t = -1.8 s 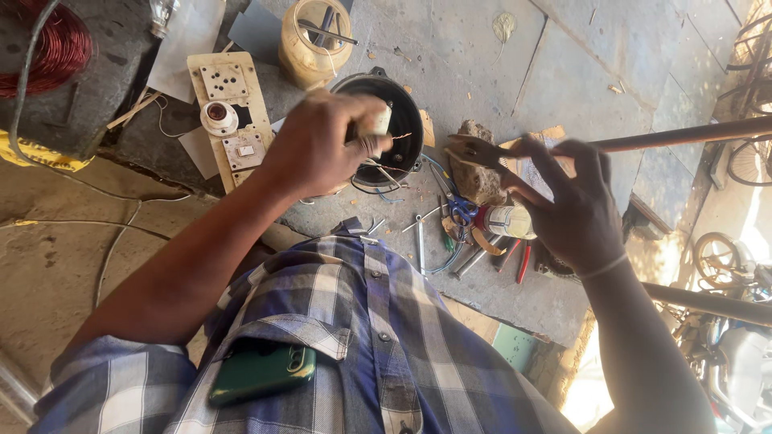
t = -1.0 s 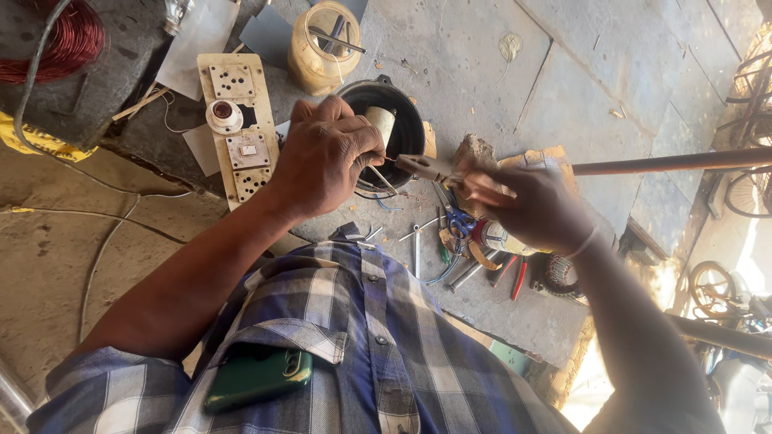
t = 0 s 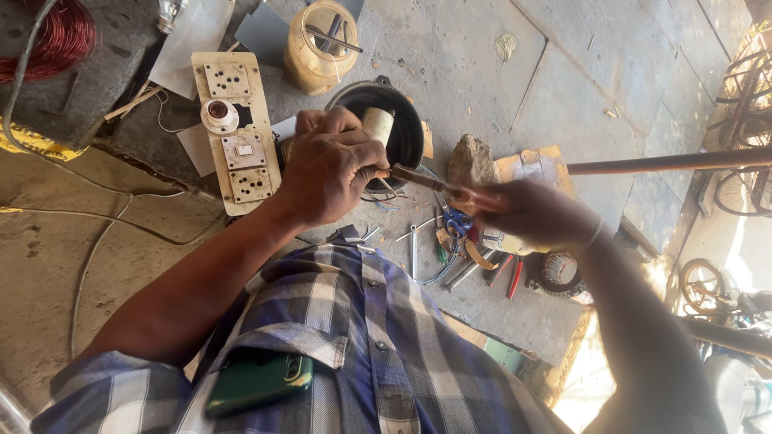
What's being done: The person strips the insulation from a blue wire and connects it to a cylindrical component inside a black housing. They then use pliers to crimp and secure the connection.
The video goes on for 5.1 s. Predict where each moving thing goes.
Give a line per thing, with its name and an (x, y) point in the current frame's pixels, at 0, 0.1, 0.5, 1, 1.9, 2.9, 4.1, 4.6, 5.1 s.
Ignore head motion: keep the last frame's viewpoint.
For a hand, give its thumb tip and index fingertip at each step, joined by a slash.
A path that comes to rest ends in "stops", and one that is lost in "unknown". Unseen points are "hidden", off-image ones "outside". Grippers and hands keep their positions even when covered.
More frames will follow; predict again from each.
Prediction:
red-handled combination pliers: (449, 189) (455, 205) (471, 169) (457, 206) (456, 207) (463, 198) (446, 163) (419, 152) (401, 151)
white wire pair with twisted copper tip: (382, 169) (384, 168) (384, 161) (382, 162) (382, 159) (381, 155) (386, 127) (363, 124) (348, 128)
left hand: (383, 176)/(384, 169) (386, 171)/(382, 168) (388, 164)/(379, 160) (388, 159)/(380, 159) (390, 158)/(381, 156) (388, 156)/(378, 154) (392, 132)/(390, 124) (368, 129)/(367, 115) (354, 135)/(354, 122)
right hand: (474, 231)/(452, 199) (476, 239)/(455, 209) (486, 179)/(487, 143) (477, 250)/(454, 217) (476, 231)/(461, 226) (475, 245)/(459, 211) (457, 209)/(443, 196) (430, 190)/(422, 155) (407, 186)/(400, 117)

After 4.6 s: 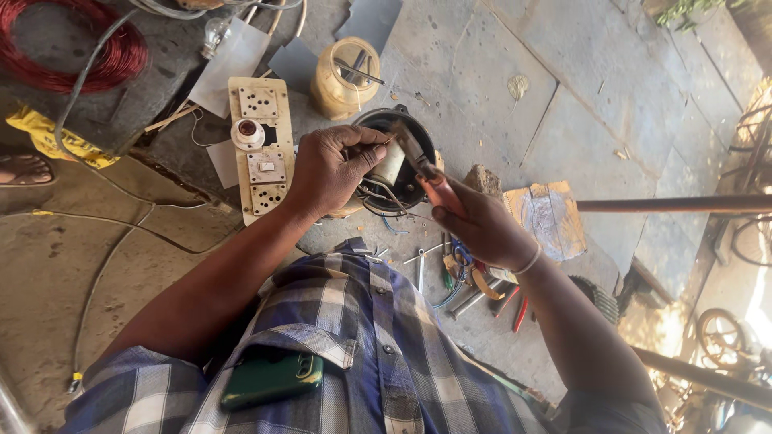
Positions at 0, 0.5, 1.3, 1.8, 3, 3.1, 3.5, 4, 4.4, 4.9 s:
red-handled combination pliers: (429, 176) (412, 172) (380, 157) (375, 150) (394, 128) (386, 140) (373, 119) (372, 116) (384, 96) (490, 140)
white wire pair with twisted copper tip: (379, 147) (364, 150) (342, 176) (337, 172) (338, 167) (338, 166) (332, 161) (339, 163) (343, 165) (354, 153)
left hand: (384, 151)/(383, 139) (370, 155)/(371, 144) (341, 158)/(349, 148) (333, 148)/(339, 139) (330, 139)/(336, 140) (330, 139)/(336, 142) (324, 132)/(327, 133) (332, 137)/(333, 131) (338, 141)/(338, 136) (337, 200)/(334, 203)
right hand: (437, 212)/(433, 179) (416, 205)/(413, 142) (388, 177)/(392, 143) (388, 177)/(379, 120) (408, 140)/(404, 115) (404, 165)/(405, 151) (384, 124)/(379, 99) (387, 146)/(371, 118) (399, 115)/(380, 69) (485, 179)/(486, 143)

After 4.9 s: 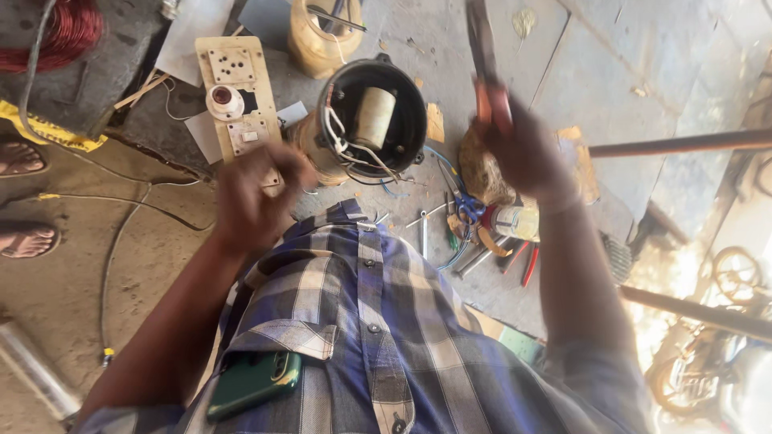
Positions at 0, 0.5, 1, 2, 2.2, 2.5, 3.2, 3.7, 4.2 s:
red-handled combination pliers: (490, 87) (461, 192) (459, 194) (465, 195) (460, 196) (438, 228) (464, 197) (455, 210) (460, 201)
gray and white wire pair with stripped ends: (376, 160) (391, 179) (392, 178) (400, 174) stops
left hand: (319, 170)/(317, 174) (376, 186)/(392, 170) (373, 182)/(394, 169) (377, 178)/(395, 170) (379, 178)/(397, 168) (378, 168)/(397, 163) (377, 176)/(397, 169) stops
right hand: (486, 132)/(485, 90) (460, 207)/(482, 169) (458, 200)/(471, 168) (454, 206)/(484, 174) (451, 209)/(473, 179) (457, 249)/(444, 219) (451, 209)/(474, 179) (454, 231)/(467, 187) (457, 212)/(474, 185)

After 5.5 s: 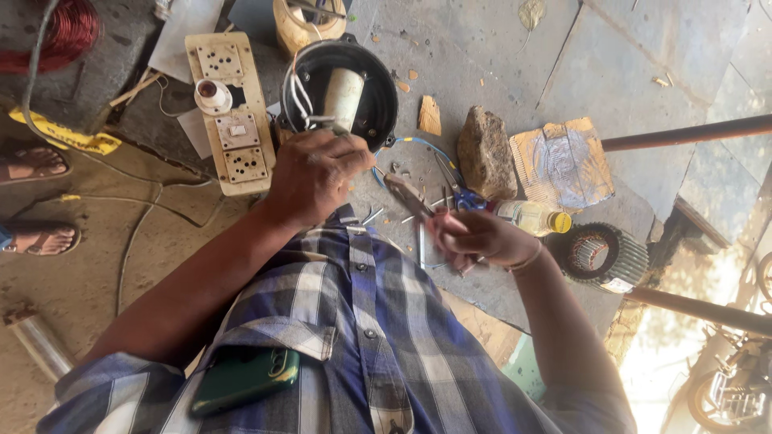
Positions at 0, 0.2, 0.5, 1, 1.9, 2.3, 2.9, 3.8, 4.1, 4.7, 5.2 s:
red-handled combination pliers: (428, 217) (439, 210) (453, 192) (430, 225) (432, 224) (456, 193) (443, 212) (416, 188) (465, 177) (442, 211) (470, 180)
gray and white wire pair with stripped ends: (370, 163) (371, 156) (370, 160) (370, 166) (371, 161) (374, 164) (375, 157) (399, 136) (398, 147) (394, 156) (393, 157)
left hand: (356, 158)/(370, 159) (355, 158)/(367, 154) (359, 159)/(368, 153) (354, 162)/(368, 160) (364, 158)/(367, 156) (366, 162)/(368, 156) (361, 163)/(376, 154) (384, 148)/(401, 127) (381, 152)/(397, 143) (376, 148)/(392, 146) (388, 159)/(388, 148)
right hand: (438, 232)/(429, 213) (445, 245)/(438, 218) (441, 206)/(469, 168) (439, 265)/(426, 226) (447, 239)/(441, 208) (468, 203)/(479, 173) (454, 241)/(439, 222) (405, 215)/(415, 174) (463, 192)/(497, 159) (456, 257)/(439, 225) (477, 194)/(496, 160)

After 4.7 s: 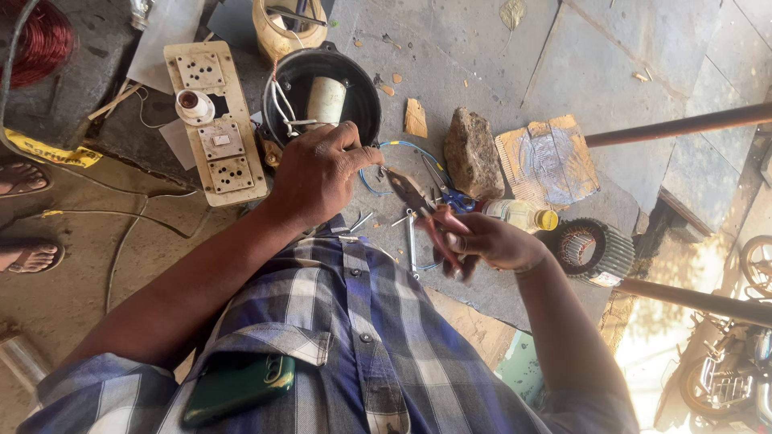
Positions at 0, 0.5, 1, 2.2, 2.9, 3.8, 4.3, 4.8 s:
red-handled combination pliers: (429, 215) (456, 184) (437, 219) (407, 188) (401, 189) (404, 200) (416, 207) (454, 206)
gray and white wire pair with stripped ends: (379, 163) (378, 163) (377, 164) (386, 145) (385, 146) (389, 142) (386, 148) (380, 144)
left hand: (361, 155)/(376, 153) (373, 166)/(373, 155) (372, 164)/(372, 163) (373, 161)/(383, 143) (368, 165)/(383, 145) (370, 159)/(385, 137) (369, 162)/(382, 146) (364, 155)/(377, 141)
right hand: (446, 260)/(427, 228) (464, 197)/(480, 164) (449, 242)/(434, 225) (397, 224)/(392, 195) (384, 214)/(386, 191) (397, 231)/(392, 207) (402, 239)/(399, 214) (446, 243)/(430, 212)

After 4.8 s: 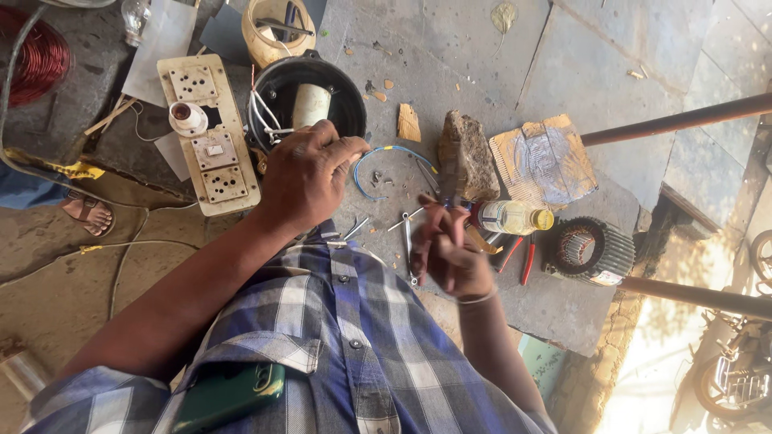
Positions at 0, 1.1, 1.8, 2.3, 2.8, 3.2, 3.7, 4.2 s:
red-handled combination pliers: (445, 207) (421, 213) (407, 214) (394, 195) (391, 196) (393, 196) (390, 204) (402, 195)
right hand: (438, 245)/(422, 214) (430, 223)/(400, 198) (397, 235)/(391, 208) (384, 222)/(400, 175) (382, 225)/(391, 180) (385, 227)/(387, 193) (416, 238)/(378, 213) (395, 231)/(393, 198)

